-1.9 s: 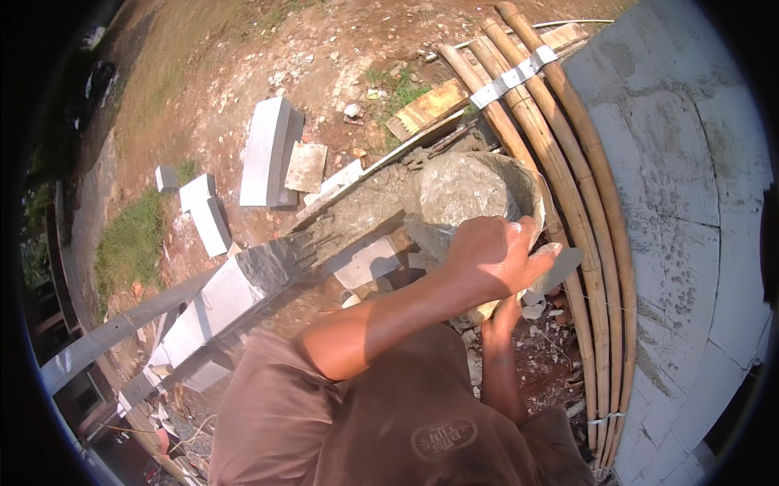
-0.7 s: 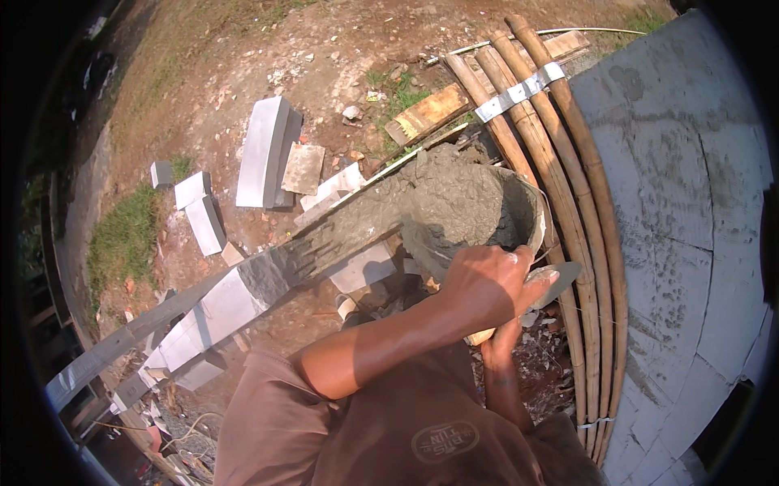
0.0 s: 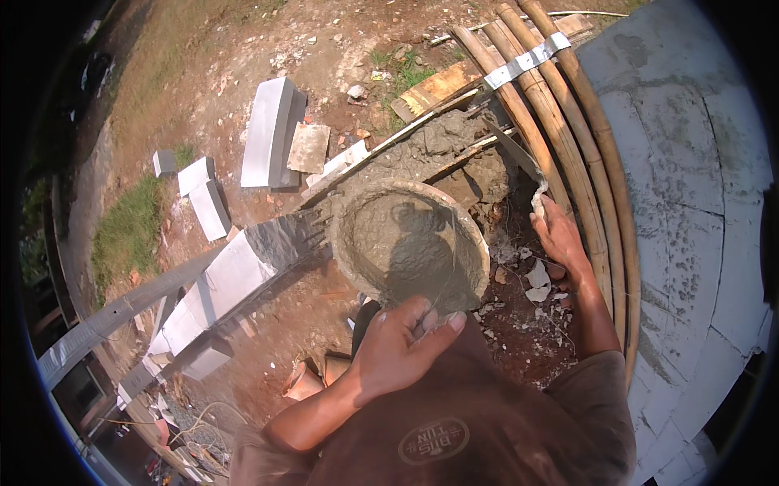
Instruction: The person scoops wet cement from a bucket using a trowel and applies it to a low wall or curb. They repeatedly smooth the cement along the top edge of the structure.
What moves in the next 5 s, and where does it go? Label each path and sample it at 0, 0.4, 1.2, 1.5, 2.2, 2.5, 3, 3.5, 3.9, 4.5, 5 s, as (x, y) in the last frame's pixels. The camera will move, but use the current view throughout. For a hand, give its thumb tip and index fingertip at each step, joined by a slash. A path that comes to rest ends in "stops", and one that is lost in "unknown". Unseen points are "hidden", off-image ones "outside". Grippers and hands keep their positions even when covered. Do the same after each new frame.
cement-coated bucket: (409, 247) (376, 275) (376, 286) (362, 291) (350, 298) (345, 296) (341, 302) (344, 303) (347, 301) (338, 309) (332, 314)
steel trowel with wooden handle: (521, 162) (495, 115) (461, 142) (439, 157) (460, 143) (467, 140) (468, 137) (462, 140) (458, 142) (368, 197) (372, 195)
left hand: (459, 322)/(431, 336) (396, 345)/(382, 360) (381, 339)/(384, 350) (363, 337)/(366, 355) (327, 333)/(335, 354) (320, 330)/(332, 347) (313, 333)/(325, 348) (318, 331)/(329, 344) (322, 331)/(333, 345) (322, 333)/(333, 347) (318, 337)/(328, 348)
right hand: (536, 216)/(543, 200) (540, 139)/(543, 126) (513, 161)/(509, 143) (482, 168)/(487, 152) (488, 159)/(495, 156) (501, 163)/(511, 158) (502, 151)/(513, 145) (495, 153)/(510, 152) (493, 161)/(508, 156) (404, 207)/(417, 196) (404, 213)/(422, 205)

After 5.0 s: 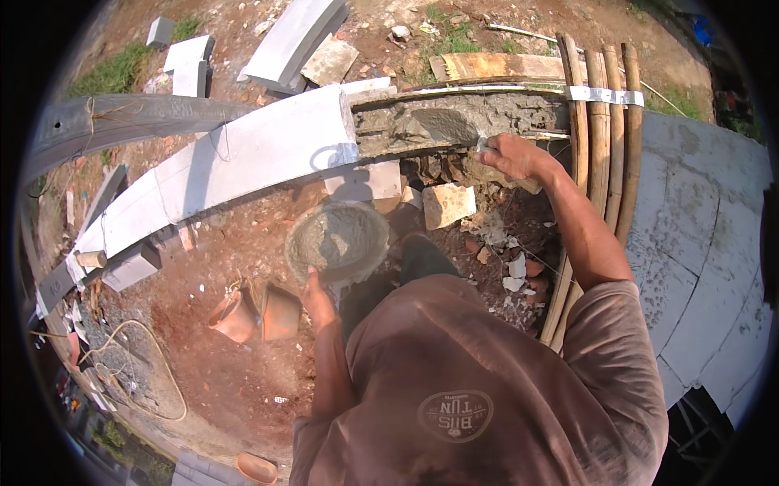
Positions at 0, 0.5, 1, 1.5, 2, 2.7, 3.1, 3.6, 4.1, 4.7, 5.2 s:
cement-coated bucket: (337, 243) (337, 242) (345, 239) (332, 246) (295, 290) (327, 244) (349, 251) (395, 250) stops
steel trowel with wooden handle: (450, 128) (442, 124) (421, 122) (369, 234) (346, 266) (400, 231) (422, 240) (419, 199) (404, 224) (415, 107) (448, 182)
left hand: (310, 267)/(321, 283) (308, 269)/(317, 287) (316, 267)/(324, 287) (346, 287)/(344, 290) (306, 326)/(301, 307) (313, 274)/(310, 268) (337, 291)/(326, 283) (389, 284)/(376, 267) (375, 292)/(361, 271) (378, 283)/(368, 265) (386, 281)/(374, 261)
right hand: (483, 160)/(496, 160) (474, 155)/(488, 152) (453, 146)/(464, 140) (364, 287)/(373, 284) (318, 313)/(320, 317) (367, 284)/(369, 288) (467, 262)/(471, 240) (442, 197)/(451, 186) (455, 222)/(454, 208) (476, 123)/(472, 100) (502, 193)/(506, 177)

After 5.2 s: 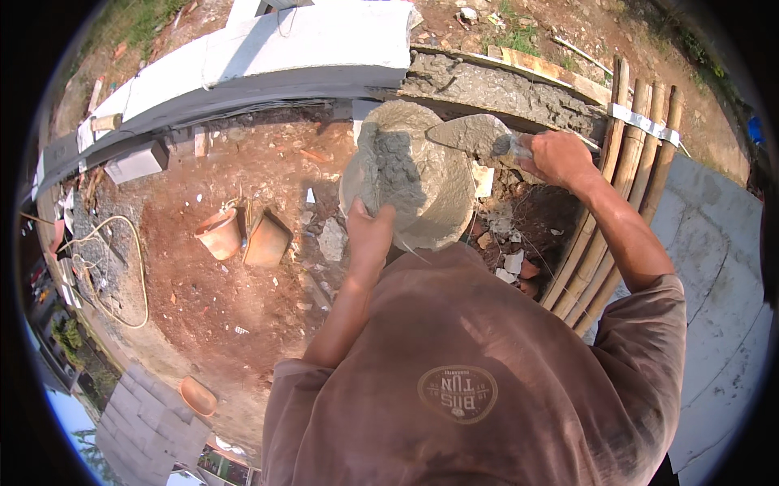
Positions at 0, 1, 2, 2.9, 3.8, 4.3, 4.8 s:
steel trowel with wooden handle: (477, 136) (469, 63) (450, 89) (416, 174) (510, 81) (482, 144) (467, 148)
left hand: (389, 209)/(384, 187) (375, 212)/(366, 194) (368, 212)/(360, 194) (394, 214)/(385, 188) (384, 208)/(376, 189) (403, 204)/(395, 185) (389, 207)/(383, 195)
right hand: (526, 161)/(533, 149) (525, 93)/(529, 76) (497, 104)/(490, 94) (446, 187)/(453, 183) (546, 118)/(547, 107) (521, 168)/(531, 164) (515, 175)/(518, 181)

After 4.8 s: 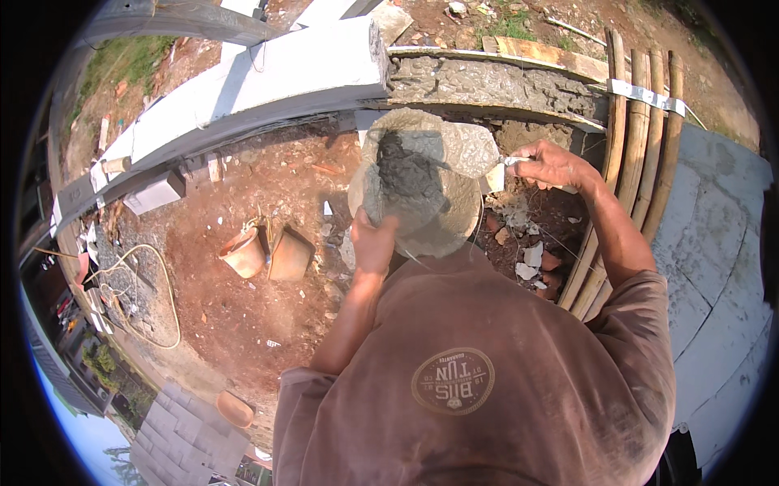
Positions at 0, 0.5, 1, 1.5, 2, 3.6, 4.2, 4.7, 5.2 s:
cement-coated bucket: (415, 183) (413, 188) (405, 193) (404, 191) (430, 188) (501, 171) (495, 164) (483, 169) (478, 169)
steel trowel with wooden handle: (463, 148) (439, 44) (421, 53) (493, 60) (451, 180) (506, 166) (524, 165) (613, 107) (595, 123)
left hand: (390, 217)/(385, 205) (388, 223)/(378, 204) (381, 228)/(376, 215) (380, 226)/(374, 207) (413, 199)/(408, 180) (483, 186)/(478, 172) (454, 187)/(454, 164) (451, 196)/(439, 179) (449, 192)/(439, 178)
right hand: (514, 170)/(519, 175) (484, 71)/(488, 59) (461, 54)/(466, 59) (550, 102)/(557, 86) (469, 199)/(484, 196) (526, 186)/(537, 183) (570, 192)/(573, 191) (640, 143)/(639, 140) (629, 164)/(630, 152)

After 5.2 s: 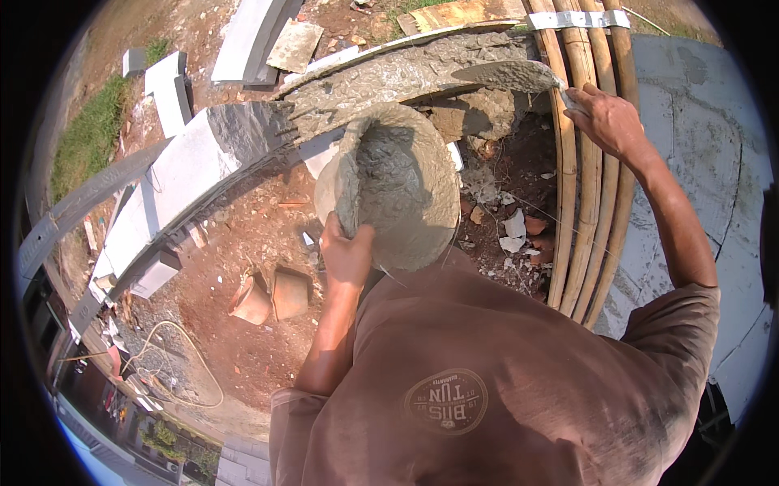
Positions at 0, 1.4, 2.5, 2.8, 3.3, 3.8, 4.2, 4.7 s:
cement-coated bucket: (389, 187) (391, 189) (387, 195) (384, 182) (378, 193) (370, 193) (374, 192) (379, 192)
steel trowel with wooden handle: (514, 77) (500, 58) (399, 201) (401, 212) (450, 66) (450, 62) (515, 48) (532, 48)
left hand: (363, 226)/(355, 212) (361, 231)/(352, 223) (356, 217)/(351, 206) (350, 224)/(343, 205) (351, 232)/(344, 219) (345, 243)/(334, 229) (347, 244)/(334, 226) (352, 242)/(340, 225)
right hand: (571, 109)/(569, 94) (557, 83)/(557, 68) (435, 201)/(444, 186) (449, 217)/(458, 205) (506, 90)/(511, 75) (495, 68)/(512, 57) (555, 64)/(567, 56) (573, 71)/(583, 69)

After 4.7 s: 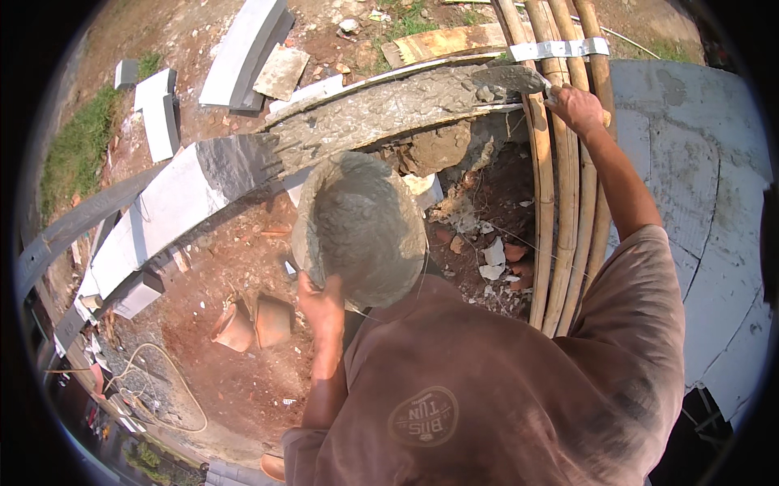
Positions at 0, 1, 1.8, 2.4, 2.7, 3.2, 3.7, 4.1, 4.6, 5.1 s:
cement-coated bucket: (360, 228) (342, 269) (335, 250) (315, 257) (313, 258) (311, 267) (316, 269) (306, 267) (304, 279) (303, 276)
steel trowel with wooden handle: (511, 80) (369, 205) (376, 210) (375, 117) (373, 114) (328, 201) (346, 281) (335, 156) (314, 149) (331, 147)
left hand: (334, 277)/(322, 261) (328, 283)/(322, 272) (312, 291)/(303, 275) (302, 297)/(292, 284) (300, 297)/(291, 284) (299, 286)/(293, 280) (293, 295)/(287, 283) (294, 298)/(283, 283) (292, 311)/(282, 299) (290, 311)/(281, 300)
right hand: (550, 102)/(561, 100) (400, 205)/(405, 199) (425, 216)/(445, 214) (421, 123)/(424, 115) (419, 125)/(422, 111) (367, 204)/(365, 195) (385, 275)/(387, 265) (388, 184)/(389, 165) (369, 159)/(363, 145) (387, 156)/(380, 142)

